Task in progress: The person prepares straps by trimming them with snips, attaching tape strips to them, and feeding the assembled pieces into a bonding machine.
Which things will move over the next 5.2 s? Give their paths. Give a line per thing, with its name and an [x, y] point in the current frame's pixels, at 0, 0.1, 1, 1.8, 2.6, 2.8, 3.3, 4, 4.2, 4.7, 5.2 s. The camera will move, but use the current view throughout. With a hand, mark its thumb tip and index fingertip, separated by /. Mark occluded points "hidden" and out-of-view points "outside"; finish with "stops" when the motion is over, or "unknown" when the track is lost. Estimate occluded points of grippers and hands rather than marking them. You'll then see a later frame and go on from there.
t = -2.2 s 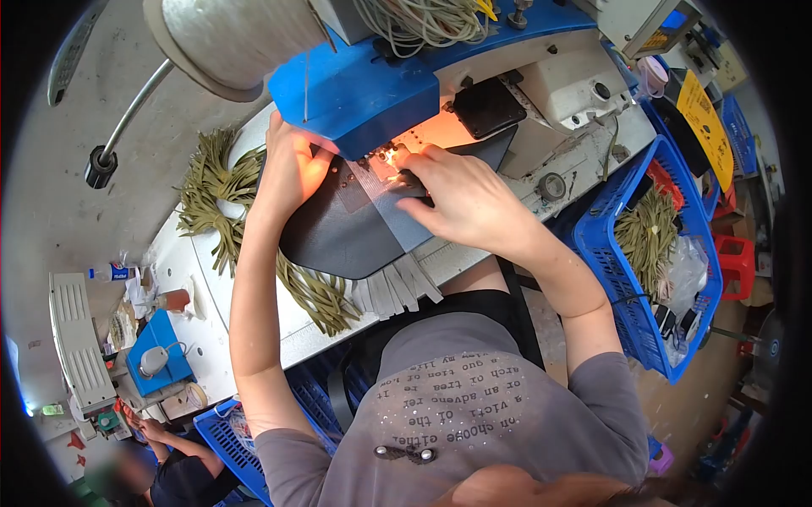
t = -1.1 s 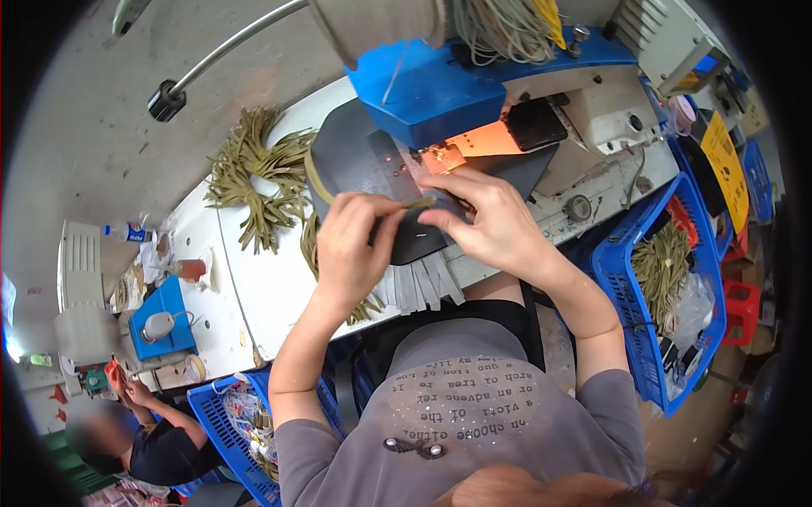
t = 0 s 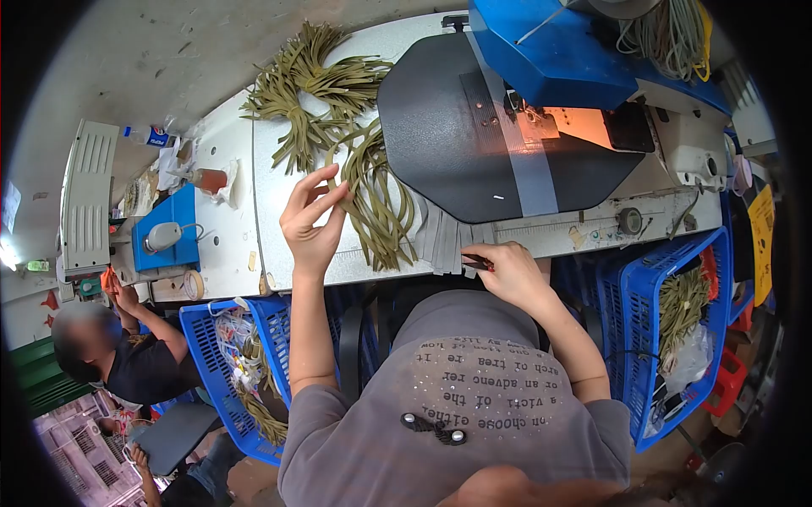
small black thread snips: [477, 262] [477, 263] [459, 254] [432, 253] [442, 247] [431, 246] [433, 257] [437, 260] [436, 252] [414, 215] [392, 204]
olive green strap: [345, 190] [345, 193] [347, 242] [368, 219] [373, 197] [366, 189] hidden hidden hidden hidden hidden
left hand: [347, 196]/[347, 181] [350, 198]/[347, 182] [317, 196]/[319, 185] [337, 159]/[341, 165] [358, 148]/[357, 149] [354, 145]/[351, 139] [370, 167]/[331, 152] [376, 186]/[335, 156] [384, 195]/[333, 166] [383, 212]/[339, 170] [383, 216]/[344, 171]
right hand: [478, 265]/[464, 254] [478, 264]/[465, 255] [437, 254]/[433, 244] [407, 275]/[412, 283] [418, 263]/[422, 261] [409, 260]/[411, 253] [418, 268]/[418, 261] [421, 273]/[422, 270] [420, 263]/[422, 258] [401, 222]/[406, 221] [384, 213]/[394, 217]

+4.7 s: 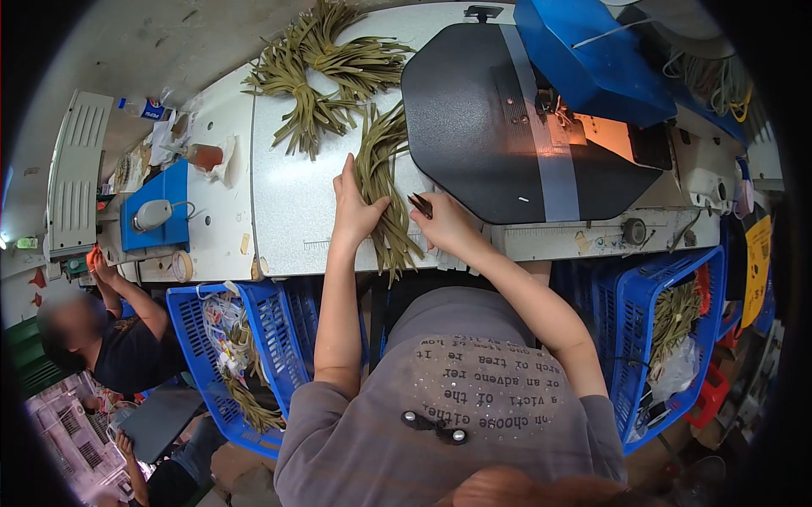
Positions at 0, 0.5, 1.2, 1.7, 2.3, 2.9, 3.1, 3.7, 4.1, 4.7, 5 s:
small black thread snips: [422, 207] [401, 194] hidden hidden [458, 210] [412, 215] [405, 196] [393, 202] [386, 201] [386, 201] [378, 210]
loose bunch of olive green straps: [378, 180] [379, 180] [372, 181] [369, 171] [370, 177] [365, 175] [362, 178] [354, 180] [354, 179] [346, 186] [349, 187]
olive green strap: hidden hidden [428, 188] [427, 206] [351, 209] hidden hidden hidden hidden hidden hidden
left hand: [389, 200]/[345, 154] [388, 205]/[351, 155] [383, 205]/[348, 158] [410, 214]/[412, 212] [344, 171]/[345, 164] [383, 195]/[334, 161] [371, 196]/[332, 165] [367, 208]/[326, 177] [359, 213]/[330, 177] [342, 210]/[318, 179] [365, 217]/[330, 182]
right hand: [409, 213]/[413, 212] [391, 202]/[401, 208] [438, 192]/[448, 208] [451, 218]/[453, 210] [429, 224]/[427, 221] [399, 220]/[397, 214] [396, 198]/[389, 185] [385, 208]/[389, 200] [387, 206]/[391, 203] [372, 216]/[378, 215] [364, 225]/[367, 224]

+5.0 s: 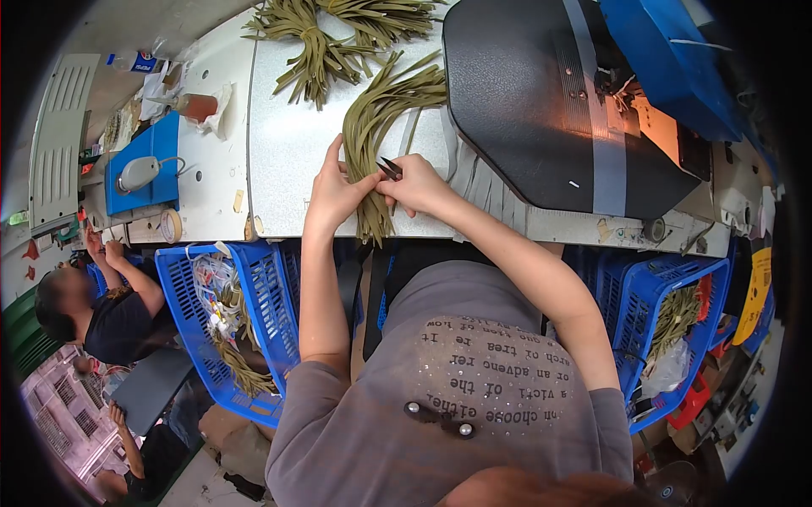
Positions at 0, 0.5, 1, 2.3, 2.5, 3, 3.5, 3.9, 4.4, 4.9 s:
small black thread snips: [391, 170] [398, 174] [405, 174] [431, 206] [438, 204] [419, 171] [414, 232] [376, 235] [406, 171] [417, 155]
loose bunch of olive green straps: [362, 142] [356, 140] [360, 140] [356, 124] [362, 119] [362, 119] [362, 119] [362, 119] [357, 124] [371, 135]
olive green strap: hidden hidden hidden [408, 153] [411, 147] [318, 162] [342, 181] [342, 149] hidden hidden
left hand: [377, 177]/[338, 135] [360, 172]/[341, 138] [360, 168]/[345, 135] [361, 165]/[331, 122] [390, 190]/[397, 143] [286, 137]/[310, 117] [339, 140]/[321, 107] [356, 100]/[350, 67] [370, 173]/[327, 131] [373, 178]/[348, 141]
right hand: [374, 186]/[377, 184] [376, 188]/[377, 184] [378, 188]/[387, 194] [413, 241]/[418, 234] [411, 240]/[417, 235] [412, 176]/[405, 154] [407, 234]/[408, 219] [372, 242]/[372, 232] [391, 174]/[388, 167] [384, 165]/[387, 164]

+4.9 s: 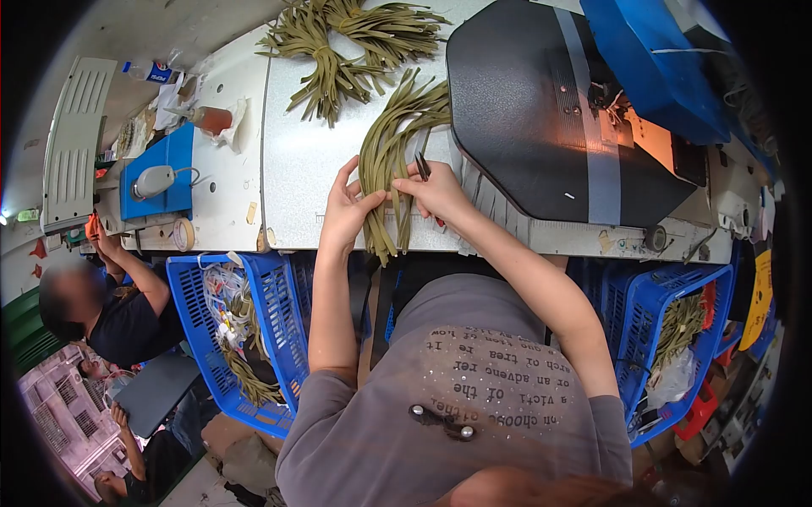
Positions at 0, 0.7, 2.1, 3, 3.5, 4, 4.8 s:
small black thread snips: [424, 171] [423, 174] [466, 204] [534, 226] [571, 239] [569, 233] [566, 223]
bunch of grey strips: [495, 209] [495, 209] [463, 220] [520, 241] [542, 246] [567, 245] [556, 239]
left hand: [382, 193]/[359, 158] [371, 188]/[359, 162] [411, 189]/[405, 179] [495, 226]/[496, 209] [523, 182]/[521, 203] [561, 243]/[554, 252] [561, 258]/[560, 261]
right hand: [393, 181]/[395, 180] [387, 190]/[391, 181] [468, 207]/[460, 191] [518, 211]/[529, 203] [544, 243]/[547, 238] [562, 212]/[565, 198] [577, 174]/[572, 181]

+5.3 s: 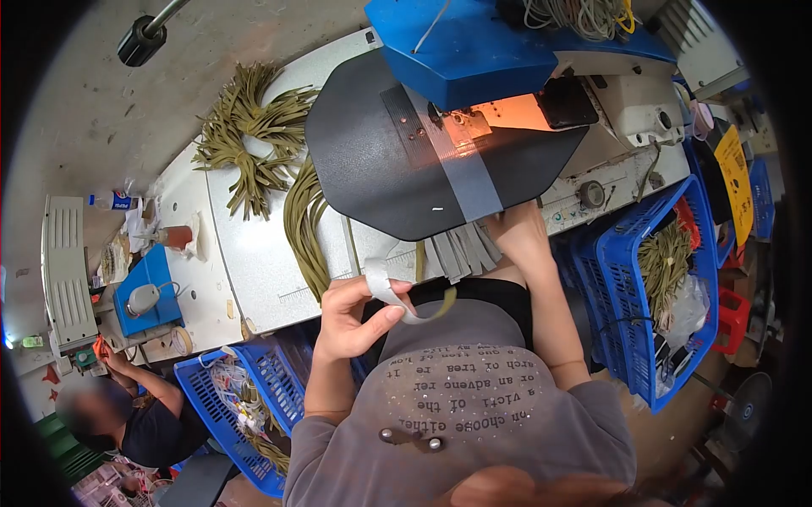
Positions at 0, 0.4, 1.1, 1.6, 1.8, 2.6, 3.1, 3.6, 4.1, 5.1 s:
small black thread snips: [488, 234] [492, 247] [576, 210] [553, 177] [543, 168] [486, 148] [479, 144] [478, 138] [479, 136] [498, 137]
olive strap with grey backing: [403, 311] [402, 303] [533, 230] [510, 160] [497, 156] [467, 130] [461, 127] [459, 122] [460, 122] [470, 121]
left hand: [398, 311]/[402, 287] [392, 300]/[390, 263] [518, 288]/[522, 275] [480, 174]/[477, 130] [464, 171]/[456, 130] [460, 183]/[458, 146] [461, 171]/[457, 142] [458, 162]/[451, 131] [459, 160]/[452, 125] [459, 156]/[451, 122]
right hand: [481, 209]/[490, 197] [462, 237]/[452, 217] [523, 206]/[507, 189] [523, 171]/[520, 156] [512, 166]/[512, 152] [487, 152]/[485, 136] [480, 145]/[470, 131] [484, 142]/[473, 124] [485, 143]/[482, 131] [504, 140]/[494, 118]

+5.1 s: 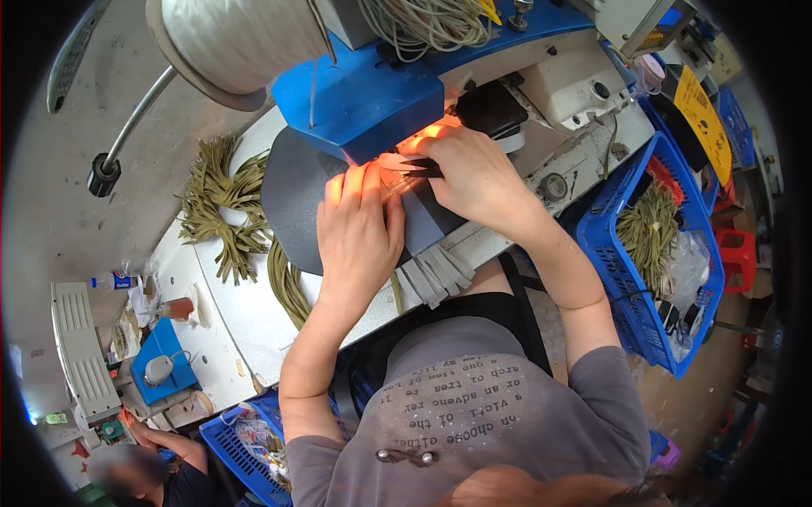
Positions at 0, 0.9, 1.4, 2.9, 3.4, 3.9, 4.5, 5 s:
small black thread snips: [424, 169] [416, 186] [412, 187] [384, 171] [383, 171] [404, 195] [394, 218] [427, 287]
olive strap with grey backing: [393, 162] [392, 165] [386, 164] [308, 181] [310, 184] [316, 197] [314, 198] [323, 238]
left hand: [391, 197]/[376, 168] [390, 197]/[376, 169] [387, 198]/[376, 168] [358, 205]/[350, 180] [360, 207]/[353, 185] [369, 230]/[370, 201] [365, 228]/[366, 206] [248, 201]/[242, 190]
right hand: [430, 169]/[415, 152] [424, 185]/[414, 172] [418, 191]/[397, 163] [399, 187]/[409, 174] [402, 185]/[409, 182] [410, 199]/[393, 179] [413, 232]/[403, 209] [417, 276]/[420, 264]

